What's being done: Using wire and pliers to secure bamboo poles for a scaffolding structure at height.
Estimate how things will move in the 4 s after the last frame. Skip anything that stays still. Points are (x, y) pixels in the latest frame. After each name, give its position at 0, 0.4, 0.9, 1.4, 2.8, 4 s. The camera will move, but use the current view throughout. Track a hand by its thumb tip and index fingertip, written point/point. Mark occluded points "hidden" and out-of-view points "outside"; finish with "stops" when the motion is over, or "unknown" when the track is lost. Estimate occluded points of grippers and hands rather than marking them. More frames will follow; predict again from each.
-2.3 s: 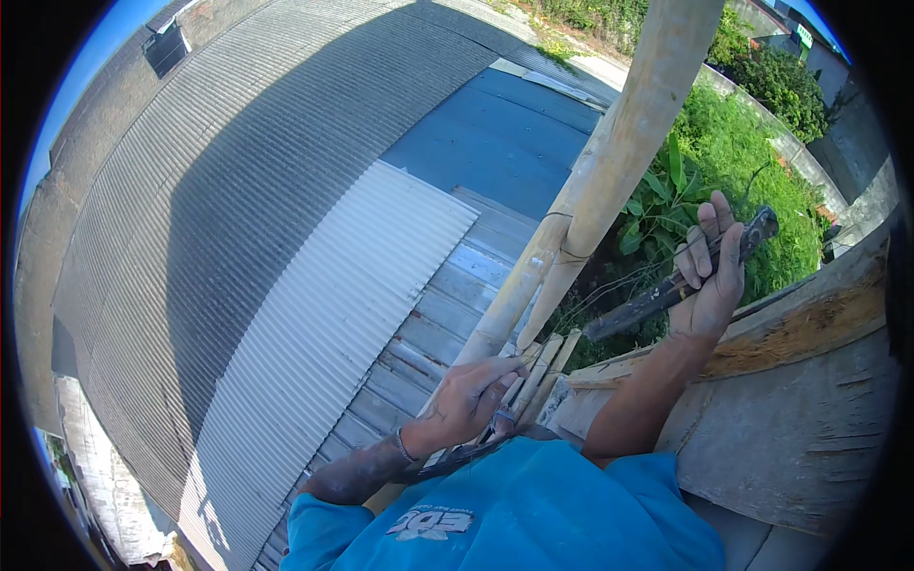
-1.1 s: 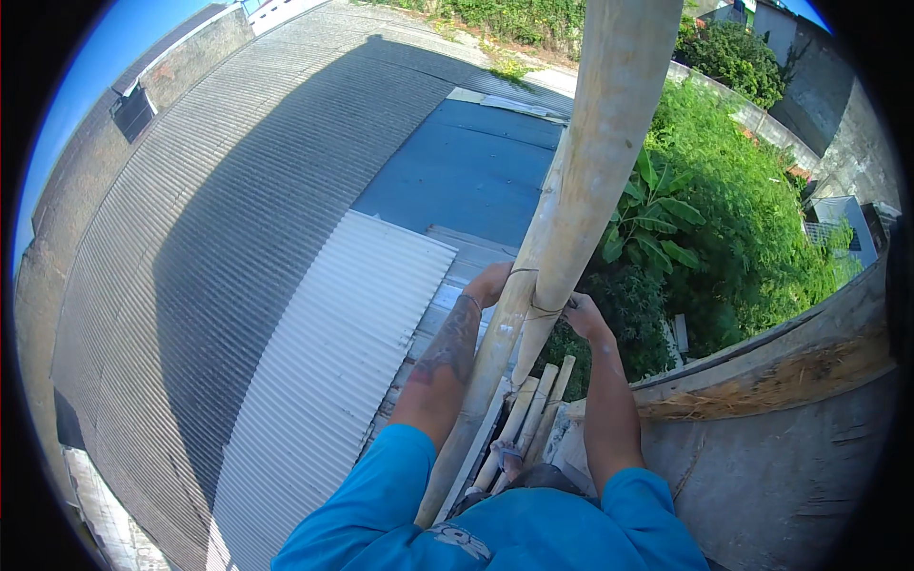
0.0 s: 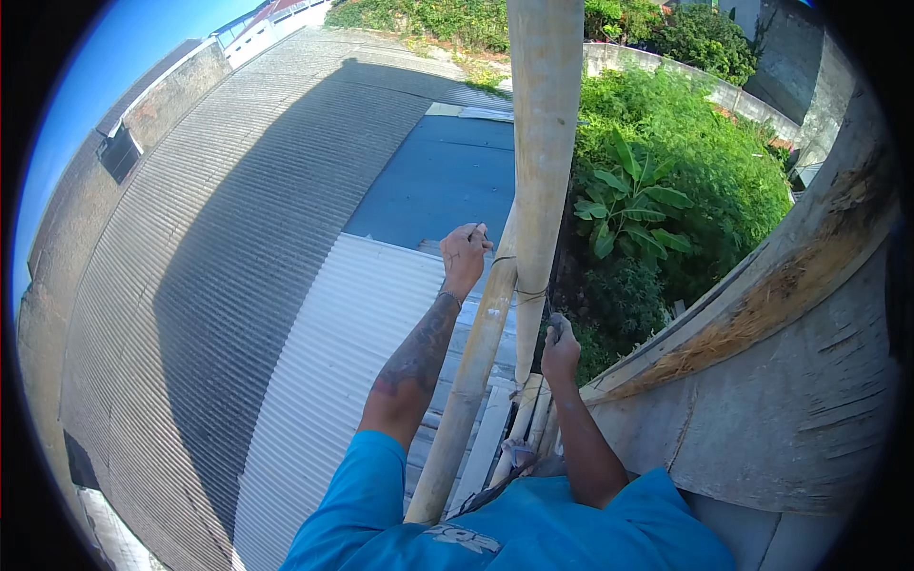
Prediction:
dark metal pincer pliers: (556, 327) (557, 318) (529, 345) (539, 323) (575, 317) (561, 295)
short length of thin tie wire: (528, 293) (529, 294) (529, 291) (534, 292) (546, 282) (534, 288)
left hand: (481, 227)/(483, 234) (490, 216)/(492, 221) (509, 273)/(510, 262) (523, 286)/(521, 275) (549, 288)/(550, 290) (561, 299)/(555, 291)
right hand: (554, 327)/(559, 316) (550, 322)/(554, 315) (526, 327)/(523, 330) (523, 321)/(527, 320) (555, 310)/(557, 304) (550, 294)/(554, 288)

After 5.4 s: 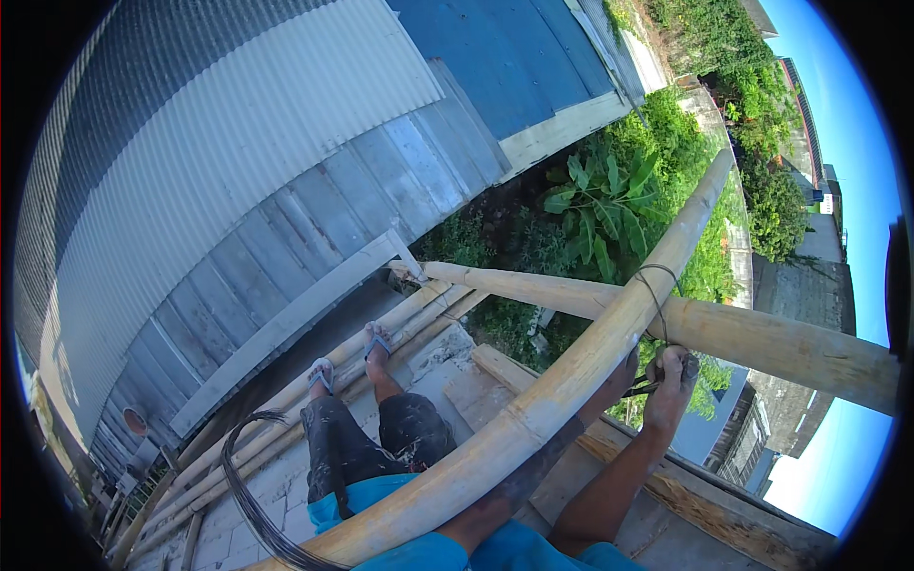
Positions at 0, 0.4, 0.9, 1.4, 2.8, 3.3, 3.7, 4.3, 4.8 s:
dark metal pincer pliers: (654, 380) (649, 367) (638, 342) (610, 348) hidden (611, 321) (562, 358) (539, 406) (593, 406)
short length of thin tie wire: (660, 328) (636, 320) (626, 308) (614, 304) (613, 297) (623, 305) (613, 292) (614, 293) (623, 300)
left hand: (632, 362)/(632, 347) (628, 344)/(624, 343) (598, 311)/(597, 331) (591, 299)/(593, 317) (611, 320)/(621, 340) (619, 343)/(611, 325) (596, 299)/(599, 312) (617, 309)/(599, 312) (615, 387)/(598, 392)
right hand: (673, 349)/(666, 362) (650, 350)/(644, 357) (636, 330)/(629, 331) (619, 334)/(613, 333) (602, 302)/(597, 298) (618, 304)/(609, 308) (624, 310)/(613, 325) (596, 360)/(583, 373) (652, 362)/(637, 365)

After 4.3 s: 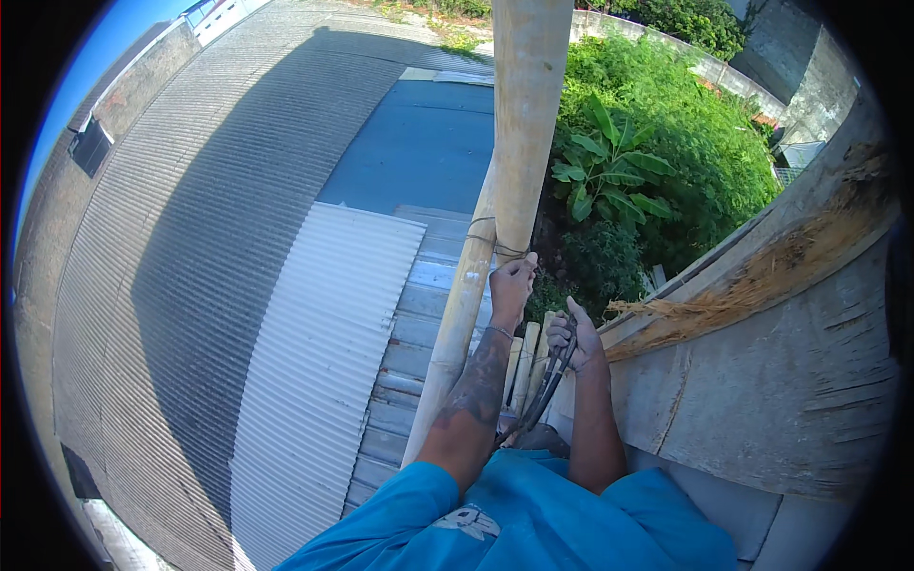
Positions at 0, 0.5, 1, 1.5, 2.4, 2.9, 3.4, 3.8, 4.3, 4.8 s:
dark metal pincer pliers: (557, 363) (564, 329) (544, 298) (541, 307) (538, 307) (539, 302) (543, 306) (535, 302) stops
left hand: (530, 257)/(531, 270) (560, 303)/(559, 317) (523, 300)/(532, 317) (540, 283)/(549, 297) (520, 273)/(554, 277) (528, 281)/(543, 295) (534, 269)/(548, 287) (542, 269)/(547, 288) (540, 267)/(542, 295) (550, 272)/(544, 293)
right hand: (569, 297)/(563, 314) (567, 261)/(564, 274) (547, 308)/(546, 309) (552, 300)/(552, 296) (548, 307)/(544, 304) (549, 308)/(547, 298) (544, 315)/(545, 312) (543, 344)/(561, 330) (545, 341)/(553, 337) (547, 329)/(532, 353)

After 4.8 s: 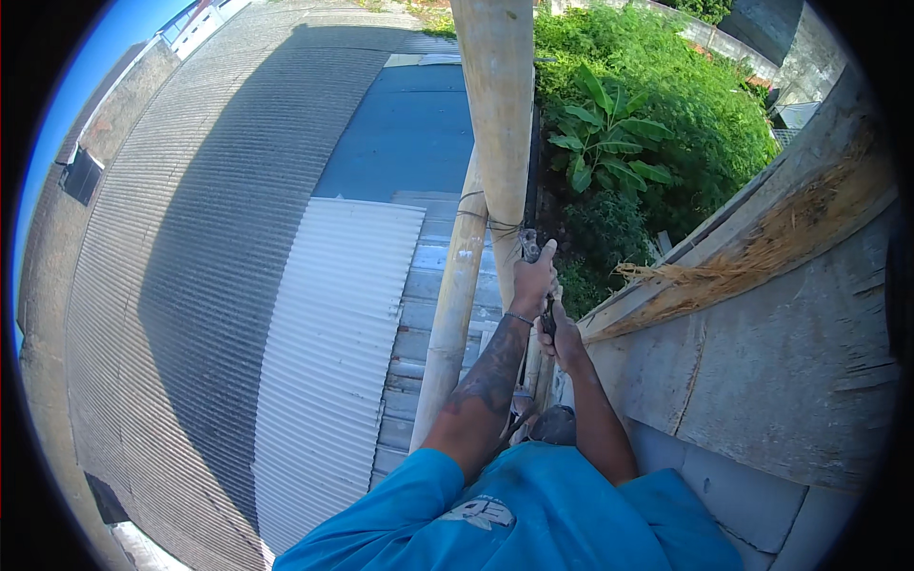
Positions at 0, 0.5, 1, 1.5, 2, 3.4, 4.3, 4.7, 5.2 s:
dark metal pincer pliers: (540, 277) (544, 263) (543, 282) (552, 260) (542, 228) (551, 242) (548, 257) (544, 253) (539, 263)
left hand: (552, 245)/(547, 267) (551, 237)/(558, 256) (550, 236)/(547, 265) (584, 283)/(563, 284) (482, 249)/(446, 211) (571, 231)/(556, 243) (555, 228)/(559, 246) (548, 219)/(553, 243) (550, 241)/(551, 259)
right hand: (552, 304)/(539, 330) (560, 296)/(573, 283) (558, 305)/(554, 319) (562, 257)/(569, 267) (544, 209)/(554, 218) (577, 253)/(571, 246) (552, 271)/(563, 292) (564, 286)/(582, 273) (531, 299)/(538, 297)

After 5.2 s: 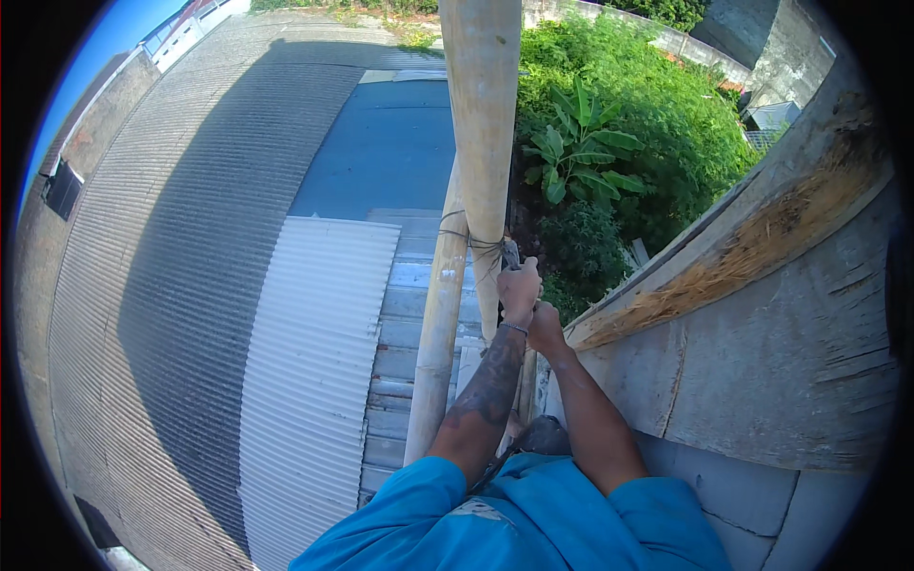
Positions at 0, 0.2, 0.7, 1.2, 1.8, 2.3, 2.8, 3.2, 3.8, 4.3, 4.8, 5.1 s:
dark metal pincer pliers: (518, 278) (513, 273) (523, 300) (526, 298) (503, 279) (520, 321) (524, 362) (363, 352) (406, 341) stops
left hand: (529, 256)/(530, 274) (519, 257)/(525, 275) (530, 255)/(528, 276) (528, 262)/(525, 280) (514, 275)/(503, 289) (518, 288)/(526, 294) (531, 375)/(531, 389) (392, 355)/(379, 380) (438, 347)/(419, 361) stops
right hand: (512, 314)/(519, 312) (507, 307)/(513, 302) (511, 335)/(521, 333) (513, 332)/(528, 339) (500, 340)/(505, 346) (518, 340)/(511, 351) (527, 267)/(534, 266) (513, 279)/(531, 284) (482, 255)/(480, 264) (480, 252)/(475, 258) (476, 250)/(461, 247) (477, 253)/(460, 248)

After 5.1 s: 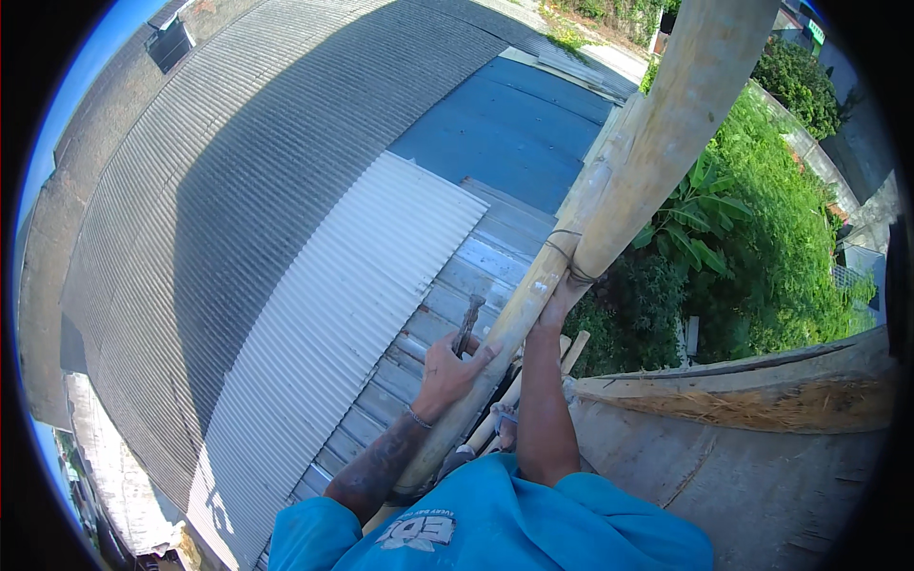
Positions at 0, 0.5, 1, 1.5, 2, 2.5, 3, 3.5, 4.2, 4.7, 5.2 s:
dark metal pincer pliers: (466, 330) (470, 345) (463, 345) (251, 473) outside outside outside outside outside outside outside
short length of thin tie wire: (580, 276) (556, 271) (556, 271) (556, 271) hidden hidden hidden hidden hidden hidden hidden
looped bundle of dark wire: (404, 498) (404, 498) (404, 498) (404, 498) (404, 498) (362, 490) (338, 533) (298, 540) outside outside outside
left hand: (493, 350)/(469, 356) (502, 369)/(465, 364) (496, 367)/(460, 361) (266, 478)/(277, 492) (304, 557)/(309, 569) (304, 560)/(308, 570) outside outside outside outside outside
right hand: (560, 272)/(546, 260) (565, 266)/(550, 249) (541, 272)/(597, 277) (509, 262)/(585, 242) (442, 314)/(468, 285) (402, 480)/(401, 444) (383, 516)/(360, 483) (334, 508)/(348, 499) (325, 568)/(310, 550) (320, 570)/(309, 554) outside/(309, 560)

